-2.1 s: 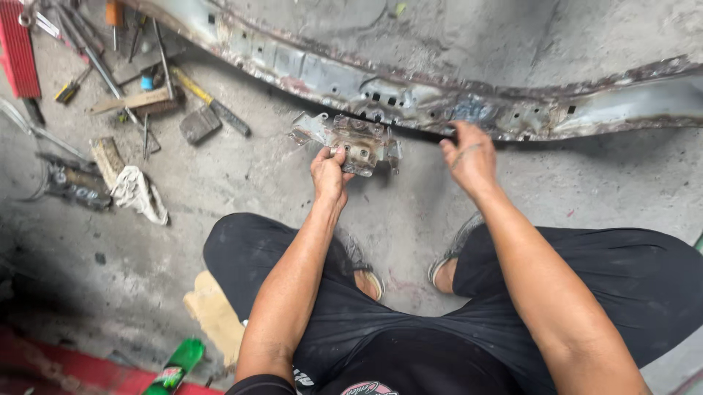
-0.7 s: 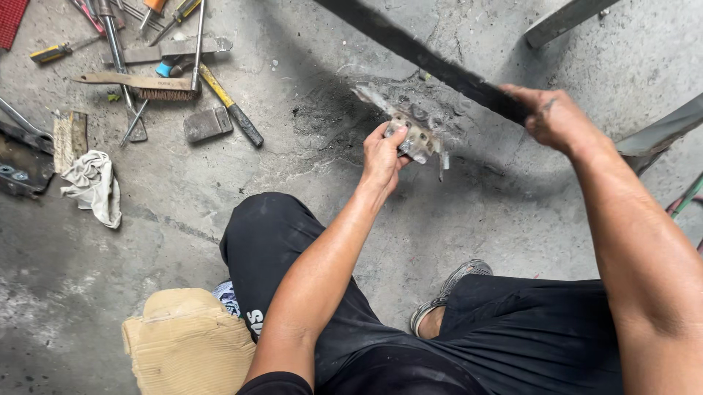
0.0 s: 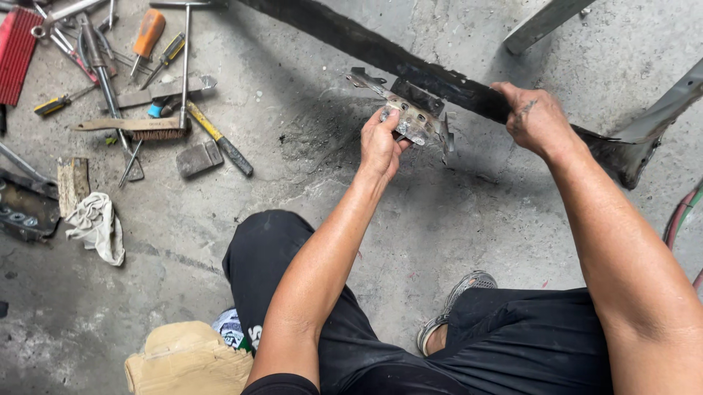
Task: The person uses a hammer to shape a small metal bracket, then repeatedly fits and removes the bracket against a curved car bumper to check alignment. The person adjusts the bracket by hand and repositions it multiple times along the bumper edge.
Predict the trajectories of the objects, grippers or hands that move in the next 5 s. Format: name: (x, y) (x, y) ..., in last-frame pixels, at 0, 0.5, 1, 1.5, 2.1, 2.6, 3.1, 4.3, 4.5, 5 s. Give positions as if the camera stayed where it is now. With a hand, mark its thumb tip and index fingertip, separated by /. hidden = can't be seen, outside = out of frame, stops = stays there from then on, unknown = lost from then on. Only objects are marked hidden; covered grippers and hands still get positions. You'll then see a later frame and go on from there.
small metal bracket: (409, 113) (409, 118) (406, 121) (414, 102) (425, 102) (430, 97) (431, 93) (428, 97) (425, 96) (419, 102)
long curved metal car bumper beam: (428, 77) (429, 81) (427, 82) (417, 87) (422, 86) (425, 84) (428, 79) (430, 85) stops
left hand: (395, 110)/(402, 103) (393, 113)/(402, 107) (393, 116)/(399, 109) (417, 87)/(418, 88) (440, 91)/(418, 89) (445, 83)/(423, 80) (442, 80)/(428, 76) (437, 87)/(425, 82) (434, 87)/(431, 85) (421, 95)/(421, 87)
right hand: (518, 115)/(493, 85) (516, 115)/(488, 91) (513, 114)/(487, 93) (507, 121)/(483, 97) (500, 119)/(479, 100) (495, 113)/(478, 95) (510, 117)/(484, 97) (510, 116)/(490, 98) (508, 116)/(489, 100) (504, 128)/(485, 105)

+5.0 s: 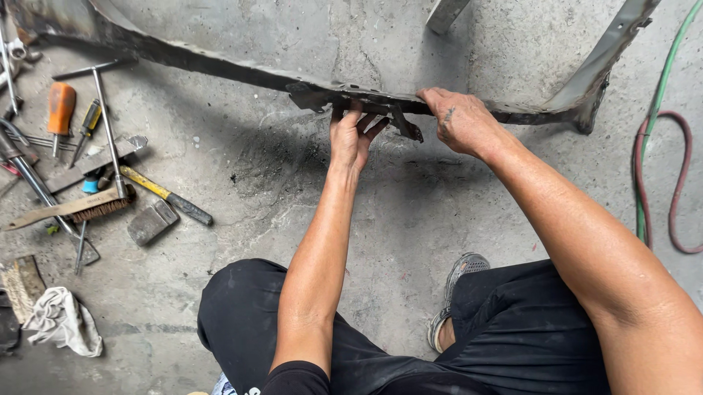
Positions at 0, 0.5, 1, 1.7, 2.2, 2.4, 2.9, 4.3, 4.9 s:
left hand: (356, 101)/(355, 92) (351, 114)/(355, 102) (352, 117)/(355, 106) (359, 110)/(356, 101) (360, 105)/(357, 97) stops
right hand: (445, 114)/(421, 95) (448, 126)/(416, 98) (444, 133)/(415, 103) (448, 127)/(415, 101) (448, 121)/(414, 100) (447, 121)/(414, 100) (445, 118)/(415, 97) (441, 117)/(417, 97) (439, 117)/(417, 95)

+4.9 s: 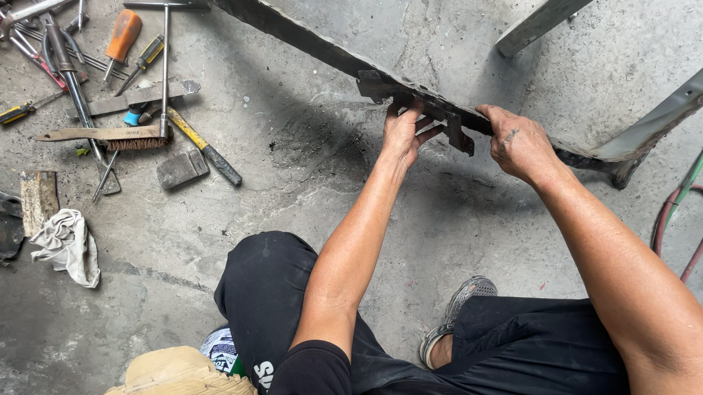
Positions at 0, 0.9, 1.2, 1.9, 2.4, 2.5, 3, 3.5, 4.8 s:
small metal bracket: (417, 103) (416, 105) (413, 121) (404, 129) (408, 130) (409, 130) (413, 129) (410, 130) (416, 107)
left hand: (421, 103)/(417, 94) (421, 100)/(414, 93) (413, 123)/(407, 101) (387, 130)/(401, 124) (390, 129)/(404, 125) (392, 130)/(406, 126) (396, 127)/(412, 122) (393, 130)/(407, 125) (417, 103)/(405, 99)

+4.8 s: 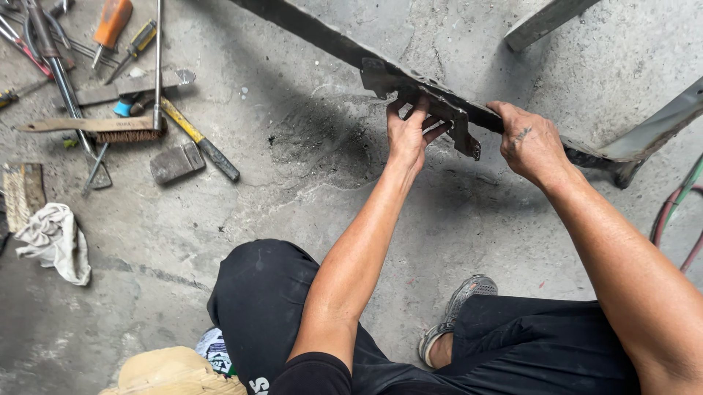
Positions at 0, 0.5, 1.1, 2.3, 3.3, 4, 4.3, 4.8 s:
long curved metal car bumper beam: (428, 89) (437, 85) (445, 78) (438, 77) stops
left hand: (424, 98)/(411, 93) (436, 91)/(418, 88) (431, 105)/(428, 86) stops
right hand: (511, 127)/(490, 104) (504, 121)/(491, 100) (517, 120)/(499, 99) (517, 120)/(503, 90) stops

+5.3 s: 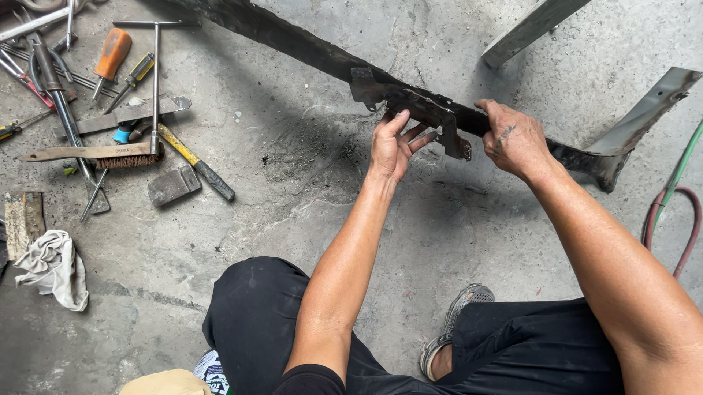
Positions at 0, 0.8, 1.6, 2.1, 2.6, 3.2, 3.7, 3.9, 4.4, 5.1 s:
small metal bracket: (412, 106) (405, 124) (370, 189) (364, 200) (365, 198) (368, 194) (367, 187) (368, 189) (364, 197) (364, 198)
long curved metal car bumper beam: (415, 97) (406, 110) (386, 169) (380, 180) (381, 178) (386, 169) (389, 165) (386, 169) (381, 178) (381, 178)
left hand: (405, 112)/(412, 105) (378, 117)/(403, 113) (354, 159)/(373, 153) (348, 168)/(367, 163) (348, 167)/(368, 163) (347, 171)/(366, 163) (347, 168)/(364, 158) (355, 171)/(368, 159) (347, 174)/(366, 167) (344, 177)/(364, 168)
right hand: (495, 133)/(480, 104) (488, 147)/(469, 122) (442, 198)/(430, 168) (436, 207)/(420, 180) (439, 205)/(423, 176) (454, 199)/(430, 169) (457, 199)/(433, 166) (450, 201)/(430, 169) (438, 202)/(423, 176) (437, 203)/(423, 178)

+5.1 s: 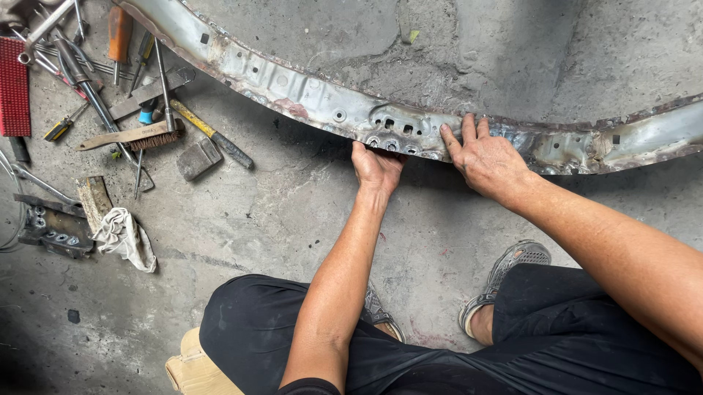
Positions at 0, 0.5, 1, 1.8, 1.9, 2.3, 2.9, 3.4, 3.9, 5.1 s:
left hand: (358, 131)/(383, 118) (360, 131)/(383, 119) (363, 132)/(387, 119) (354, 138)/(379, 132) (345, 141)/(376, 133) (357, 136)/(371, 134) (374, 130)/(386, 124) (373, 131)/(386, 125) (373, 129)/(389, 128) (365, 125)/(384, 125)
right hand: (466, 151)/(447, 123) (468, 151)/(447, 121) (467, 150)/(446, 122) (462, 157)/(445, 125) (462, 157)/(445, 126) (462, 156)/(445, 126) (459, 158)/(441, 130) (353, 380)/(333, 361) (421, 364)/(387, 339) (451, 300)/(434, 266)

